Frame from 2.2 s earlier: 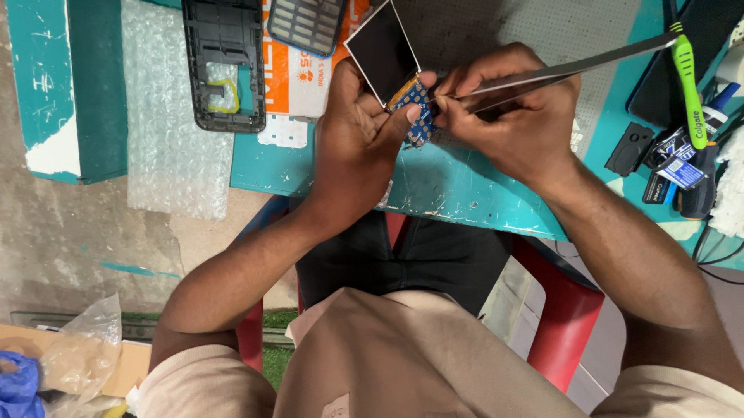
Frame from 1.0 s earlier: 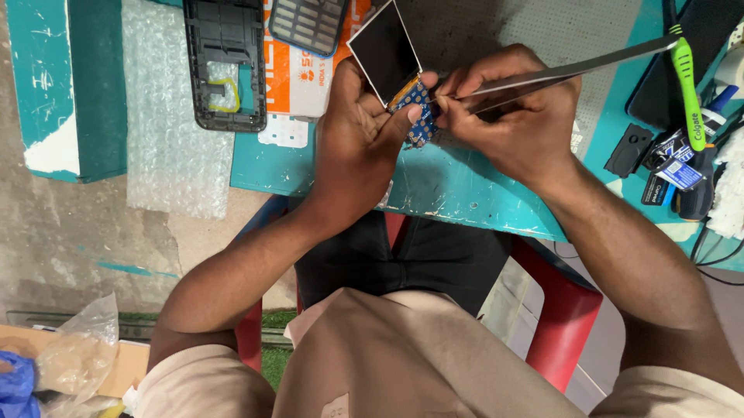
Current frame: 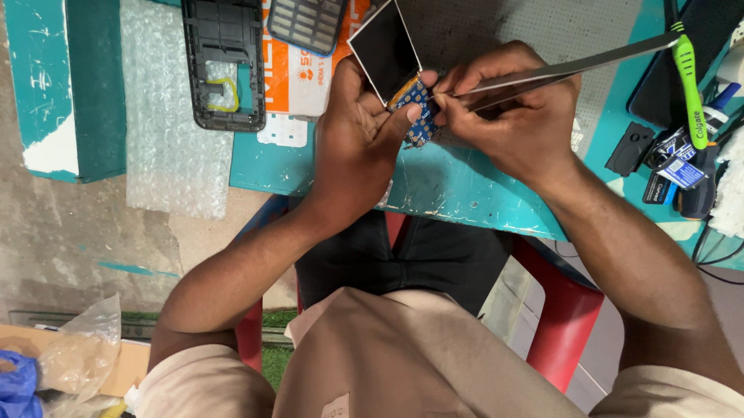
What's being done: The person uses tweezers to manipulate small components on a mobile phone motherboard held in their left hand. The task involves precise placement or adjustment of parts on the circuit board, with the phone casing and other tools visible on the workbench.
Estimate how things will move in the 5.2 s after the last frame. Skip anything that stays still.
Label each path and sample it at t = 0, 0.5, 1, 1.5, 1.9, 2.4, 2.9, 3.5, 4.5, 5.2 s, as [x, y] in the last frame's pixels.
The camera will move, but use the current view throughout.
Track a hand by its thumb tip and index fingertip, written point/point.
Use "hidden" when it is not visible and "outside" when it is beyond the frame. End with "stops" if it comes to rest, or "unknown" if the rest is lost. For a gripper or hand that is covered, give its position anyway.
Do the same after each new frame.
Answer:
blue phone motherboard with attached screen: [399, 75] [395, 72] [393, 75] [402, 73] [405, 74] [411, 78] stops
long metal tweezers: [558, 71] [584, 49] [578, 97] [555, 151] [549, 129] [548, 139] stops
right hand: [443, 92]/[466, 88] [466, 78]/[499, 58] [468, 111]/[499, 88] [454, 135]/[485, 133] [454, 122]/[485, 120] [453, 122]/[483, 121] [446, 118]/[475, 119] [447, 119]/[477, 113] [449, 119]/[473, 121] [447, 120]/[471, 115]

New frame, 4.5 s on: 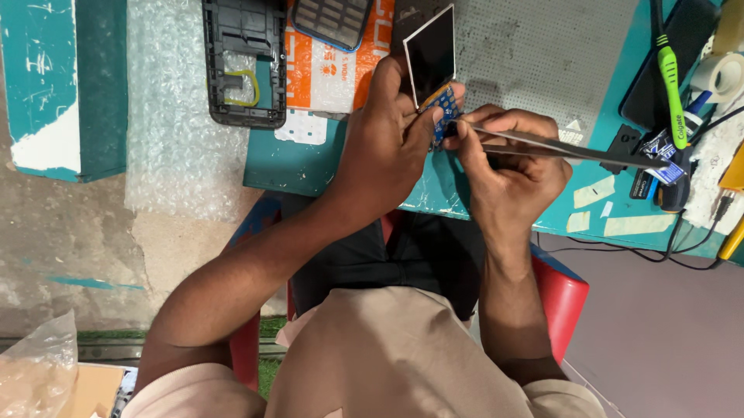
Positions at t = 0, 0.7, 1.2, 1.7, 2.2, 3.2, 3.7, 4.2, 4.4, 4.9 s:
blue phone motherboard with attached screen: [435, 81] [433, 81] [432, 81] [438, 70] [436, 85] [430, 93] [433, 97] [428, 96] [432, 85] [434, 95]
left hand: [435, 111]/[420, 61] [435, 111]/[417, 58] [436, 111]/[418, 61] [438, 97]/[425, 50] [443, 109]/[431, 76] [438, 120]/[429, 77] [439, 121]/[429, 79] [437, 120]/[427, 75] [437, 121]/[426, 78] [442, 119]/[435, 71]
right hand: [465, 124]/[491, 127] [463, 126]/[489, 121] [459, 126]/[487, 122] [468, 119]/[493, 112] [471, 132]/[491, 120] [477, 134]/[500, 122] [480, 133]/[507, 121] [478, 132]/[504, 120] [481, 124]/[509, 113] [487, 133]/[511, 118]

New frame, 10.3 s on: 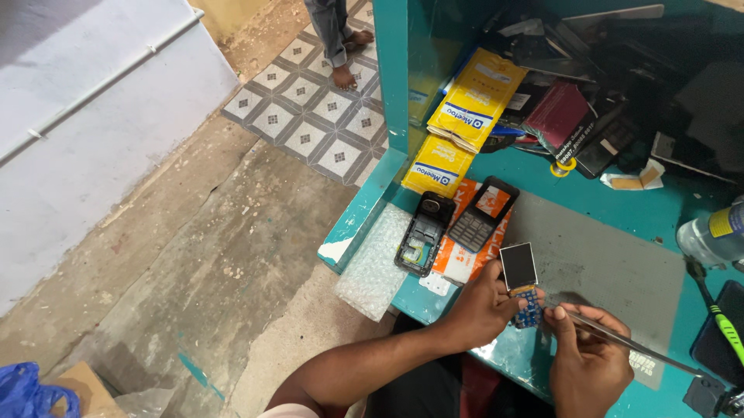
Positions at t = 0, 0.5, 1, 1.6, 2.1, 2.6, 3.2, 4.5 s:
blue phone motherboard with attached screen: [522, 284] [521, 286] [523, 287] [522, 287] [520, 287] [521, 288] [517, 287] [520, 315]
long metal tweezers: [622, 340] [625, 339] [633, 340] [628, 341] [640, 351] [649, 355] [631, 352] [603, 375]
left hand: [523, 299]/[521, 270] [523, 299]/[520, 270] [524, 301]/[521, 272] [522, 300]/[521, 272] [525, 300]/[520, 273] [525, 301]/[523, 271] [520, 301]/[515, 273] [525, 333]/[519, 304]
right hand: [561, 310]/[582, 309] [562, 311]/[582, 311] [569, 314]/[590, 312] [566, 312]/[585, 312] [575, 320]/[593, 322] [582, 334]/[597, 332] [568, 331]/[588, 325] [543, 349]/[563, 346]

